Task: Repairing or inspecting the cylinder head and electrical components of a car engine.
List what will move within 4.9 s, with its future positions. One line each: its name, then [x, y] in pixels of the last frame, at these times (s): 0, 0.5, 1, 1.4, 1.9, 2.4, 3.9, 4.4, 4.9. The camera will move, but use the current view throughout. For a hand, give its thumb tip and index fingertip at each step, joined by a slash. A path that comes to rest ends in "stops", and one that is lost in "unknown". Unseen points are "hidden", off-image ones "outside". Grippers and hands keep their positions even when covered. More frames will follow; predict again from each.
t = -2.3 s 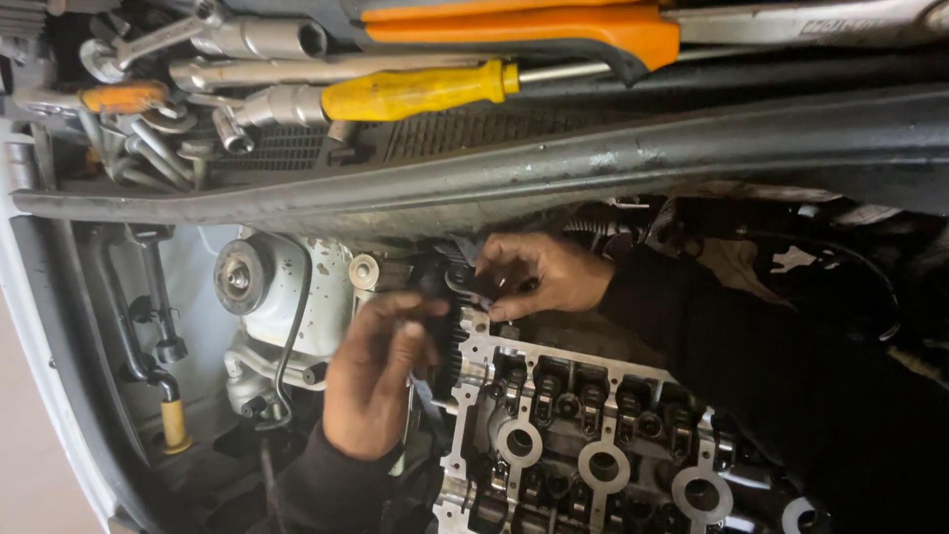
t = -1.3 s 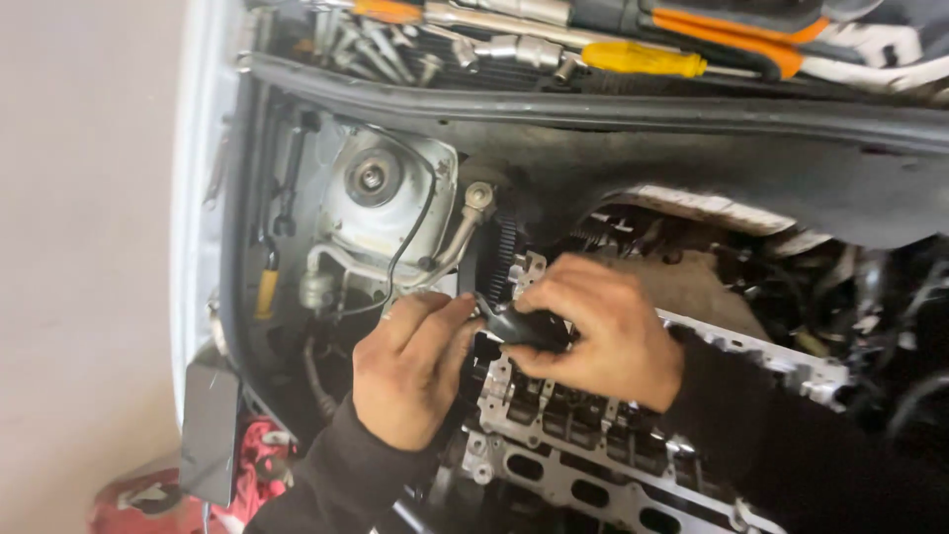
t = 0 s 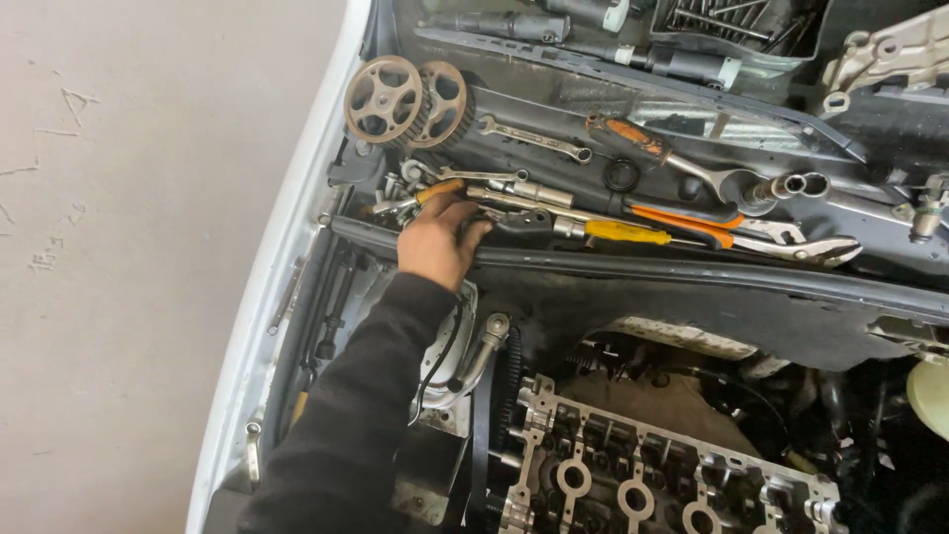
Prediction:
left hand: [487, 231]/[473, 215] outside outside outside outside outside outside outside outside

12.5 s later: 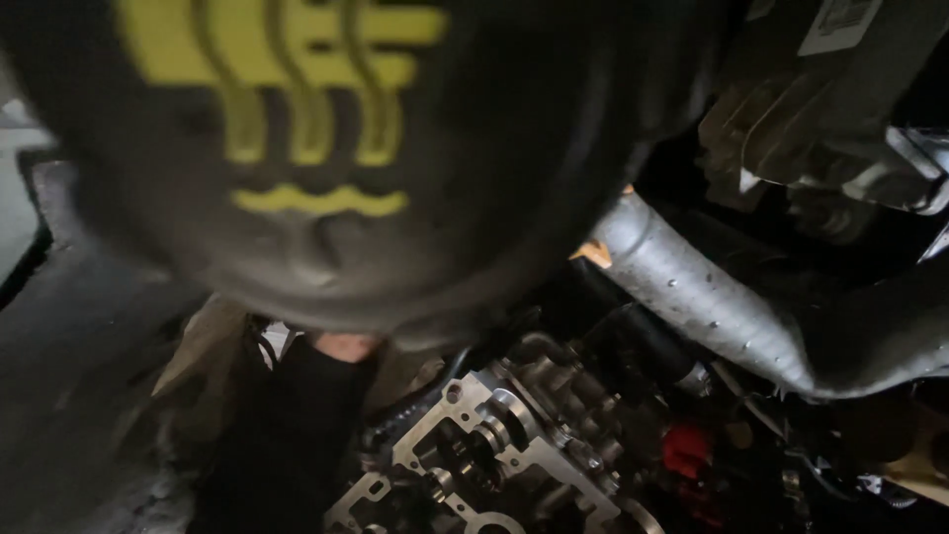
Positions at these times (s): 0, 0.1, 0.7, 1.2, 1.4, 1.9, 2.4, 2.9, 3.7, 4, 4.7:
brass-coloured metal bracket with black clips: hidden hidden [436, 293] [463, 272] [470, 267] [446, 260] [464, 237] [450, 245] [508, 263] [534, 279] [515, 266]
black electrical connector with red seal on a cable: [385, 433] [385, 433] [385, 433] [385, 433] [385, 433] [385, 433] [385, 433] [569, 429] [511, 382] stops
thin black hose with yellow end fitting: hidden hidden hidden hidden hidden hidden hidden [511, 275] [503, 192] [503, 196] hidden
left hand: [385, 300]/[391, 280] [399, 295]/[402, 272] [395, 289]/[419, 282] [416, 285]/[444, 241] [433, 276]/[448, 222] [422, 238]/[433, 219] [458, 228]/[443, 204] [431, 240]/[438, 223] [478, 269]/[480, 241] [509, 272]/[494, 241] [491, 269]/[477, 232]

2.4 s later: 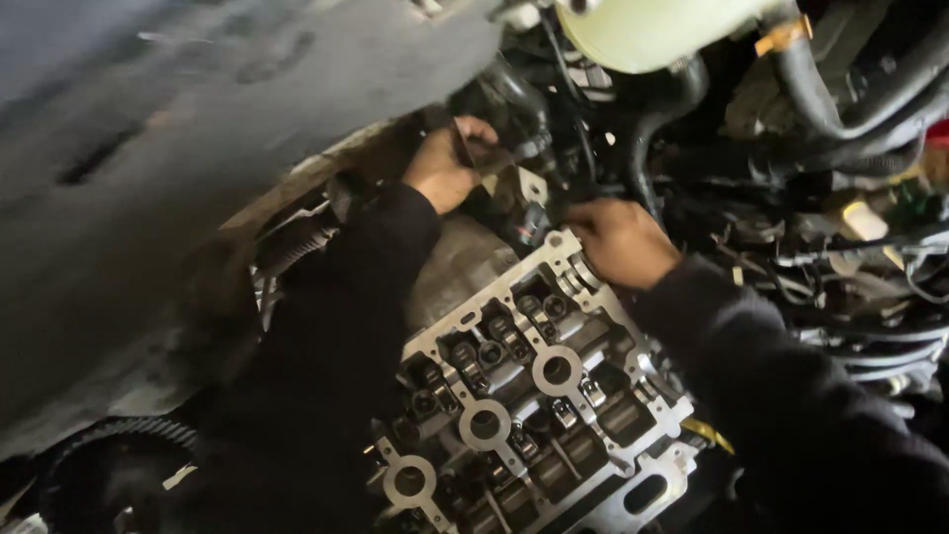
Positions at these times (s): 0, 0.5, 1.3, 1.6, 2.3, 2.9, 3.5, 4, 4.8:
brass-coloured metal bracket with black clips: [503, 178] [480, 190] [539, 203] [563, 214] [551, 199] [541, 186] [533, 198] [543, 221] [544, 224]
black electrical connector with red seal on a cable: [531, 225] [699, 187] [680, 137] [680, 137] [680, 137] [690, 150] [679, 191] [603, 239] [582, 239]
thin black hose with yellow end fitting: hidden [556, 198] [576, 120] [571, 127] hidden hidden hidden [554, 170] [554, 170]
left hand: [500, 169]/[493, 146] [465, 183]/[475, 168] [513, 204]/[517, 183] [538, 211]/[520, 193] [523, 207]/[508, 181] [512, 173]/[502, 177] [518, 170]/[522, 176] [514, 210]/[512, 186] [515, 210]/[512, 190]
right hand: [577, 229]/[573, 214] [615, 196]/[604, 193] [577, 176]/[574, 146] [602, 152]/[573, 156] [566, 209]/[561, 196] [600, 154]/[559, 171] [585, 188]/[552, 206] [573, 234]/[576, 237] [565, 235]/[566, 227]

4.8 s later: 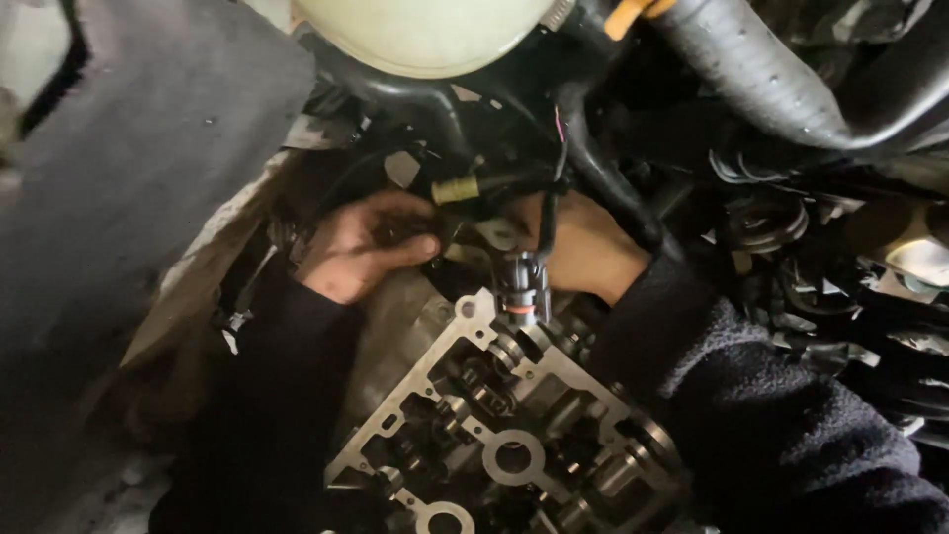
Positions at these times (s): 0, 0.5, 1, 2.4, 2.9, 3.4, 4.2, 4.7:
black electrical connector with red seal on a cable: [520, 288] [520, 288] [520, 288] [567, 279] [459, 303] [400, 317] stops
left hand: [426, 248]/[426, 209] [420, 258]/[430, 220] [425, 268]/[446, 212] [439, 246]/[444, 208] [431, 241]/[443, 199] [434, 234]/[451, 208] [417, 233]/[441, 221] [391, 247]/[420, 210]
right hand: [507, 248]/[512, 228] [518, 256]/[514, 252] [523, 253]/[521, 244] [509, 222]/[514, 202] [519, 217]/[523, 206] [532, 234]/[513, 212] [527, 215]/[530, 220] [523, 224]/[522, 222]

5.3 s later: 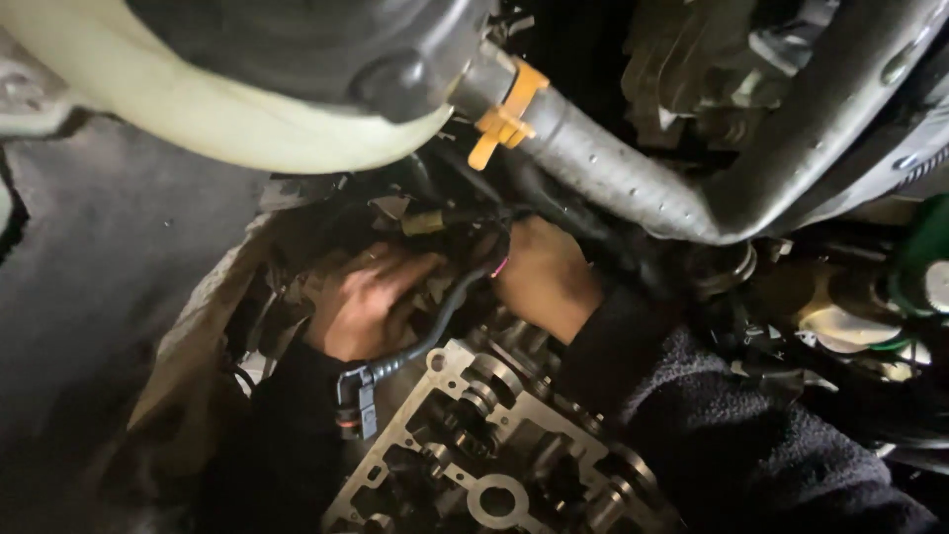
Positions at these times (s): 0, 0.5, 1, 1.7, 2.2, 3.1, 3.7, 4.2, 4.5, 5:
brass-coloured metal bracket with black clips: [442, 291] [449, 289] [447, 291] [450, 290] [450, 288] [460, 262] [464, 261] [475, 249] [469, 254] [464, 252]
left hand: [409, 304]/[434, 257] [410, 299]/[437, 247] [415, 303]/[437, 256] [401, 302]/[439, 250] [414, 307]/[433, 251] [420, 290]/[420, 263] [411, 291]/[418, 262] [408, 292]/[415, 261] [414, 289]/[418, 258] [407, 284]/[416, 250]
right hand: [493, 255]/[498, 259] [498, 254]/[497, 252] [478, 256]/[478, 241] [487, 260]/[486, 248] [483, 257]/[492, 246] [526, 231]/[526, 214] [500, 236]/[508, 221] [529, 224]/[530, 206] [513, 226]/[512, 209] [514, 235]/[522, 213]

